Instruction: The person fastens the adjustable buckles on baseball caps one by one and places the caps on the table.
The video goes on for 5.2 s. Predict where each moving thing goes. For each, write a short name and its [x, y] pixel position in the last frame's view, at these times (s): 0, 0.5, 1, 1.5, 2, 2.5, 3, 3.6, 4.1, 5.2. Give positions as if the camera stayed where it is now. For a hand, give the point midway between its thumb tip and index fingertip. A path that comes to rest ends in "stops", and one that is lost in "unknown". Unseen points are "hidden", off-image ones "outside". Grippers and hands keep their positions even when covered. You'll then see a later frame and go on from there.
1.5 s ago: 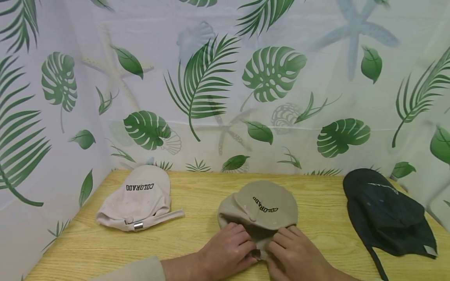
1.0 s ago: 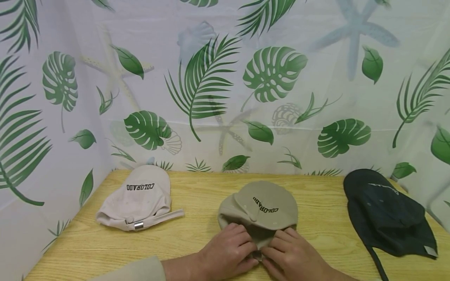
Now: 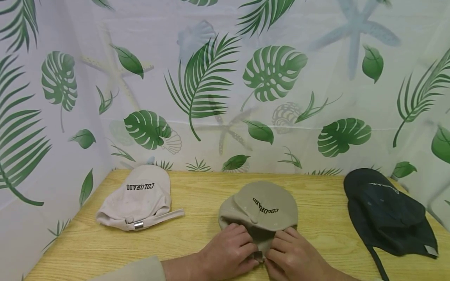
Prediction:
right hand: [269, 251] [273, 252] [266, 248] [266, 251] [270, 251] [274, 251] [277, 253] [282, 252] [280, 245] [262, 244]

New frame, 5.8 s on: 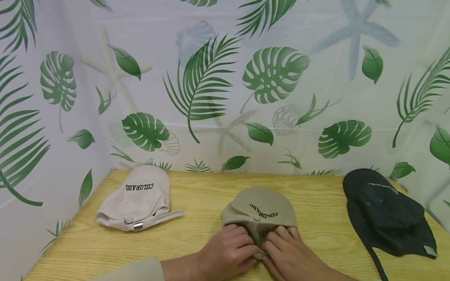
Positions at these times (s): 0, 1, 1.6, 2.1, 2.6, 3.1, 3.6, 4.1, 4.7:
khaki baseball cap: [259, 218] [259, 220] [257, 220] [238, 213] [221, 209] [197, 204] [180, 200] [176, 199] [176, 199]
pale pink baseball cap: [136, 199] [136, 199] [136, 199] [136, 199] [136, 199] [130, 202] [117, 200] [114, 199] [113, 200]
left hand: [263, 246] [263, 238] [259, 238] [242, 232] [226, 229] [205, 221] [191, 216] [189, 212] [195, 211]
right hand: [266, 245] [276, 246] [312, 240] [341, 232] [365, 229] [387, 231] [396, 237] [395, 231] [384, 232]

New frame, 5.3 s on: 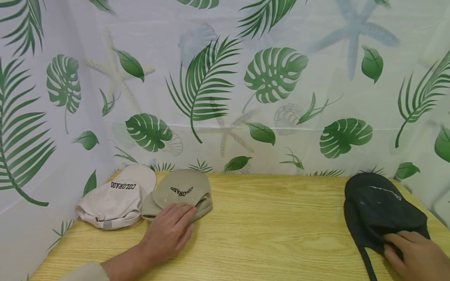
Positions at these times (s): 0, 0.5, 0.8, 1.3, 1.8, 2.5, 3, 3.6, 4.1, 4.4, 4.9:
navy baseball cap: [385, 215] [377, 216] [373, 216] [363, 216] [350, 215] [333, 214] [318, 212] [300, 210] [289, 211] [281, 210] [274, 209]
left hand: [205, 211] [209, 212] [212, 213] [215, 214] [217, 216] [225, 218] [232, 221] [237, 223] [243, 227] [245, 227] [256, 237]
right hand: [377, 232] [366, 235] [359, 235] [346, 235] [335, 235] [320, 235] [307, 235] [291, 235] [282, 234] [275, 234] [268, 231]

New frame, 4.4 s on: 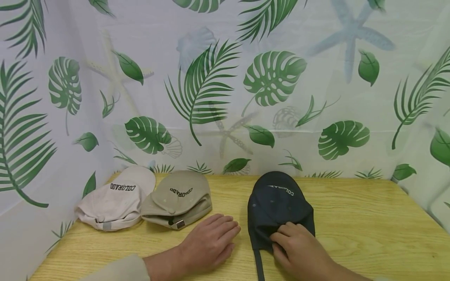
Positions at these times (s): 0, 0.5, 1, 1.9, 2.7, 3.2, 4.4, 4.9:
navy baseball cap: [280, 212] [272, 210] [272, 212] [271, 214] [271, 213] [270, 212] [265, 210] [265, 211]
left hand: [244, 228] [255, 238] [257, 258] [254, 265] [257, 258] [259, 252] [258, 242] [258, 241]
right hand: [274, 235] [267, 232] [290, 236] [289, 245] [285, 256] [286, 245] [275, 237] [275, 236]

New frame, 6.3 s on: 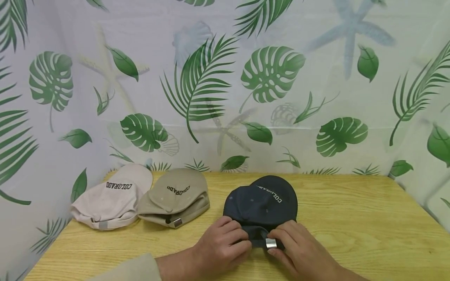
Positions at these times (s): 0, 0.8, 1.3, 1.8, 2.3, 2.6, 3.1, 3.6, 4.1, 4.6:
left hand: [256, 239] [258, 242] [258, 241] [256, 239] [262, 240] [261, 239] [264, 239] [266, 242] [263, 240] [263, 240]
right hand: [271, 235] [269, 239] [270, 236] [270, 237] [270, 237] [269, 239] [274, 242] [268, 246] [271, 244] [275, 242]

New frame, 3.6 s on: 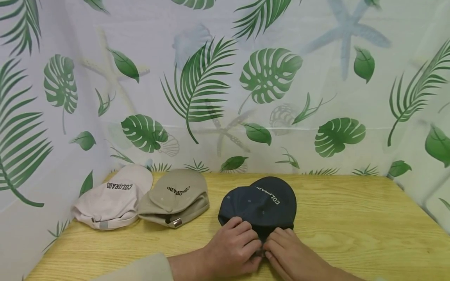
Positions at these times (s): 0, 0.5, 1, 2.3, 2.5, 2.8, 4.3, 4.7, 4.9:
right hand: [267, 246] [270, 244] [274, 242] [269, 242] [270, 242] [273, 241] [283, 239] [271, 239] [267, 244]

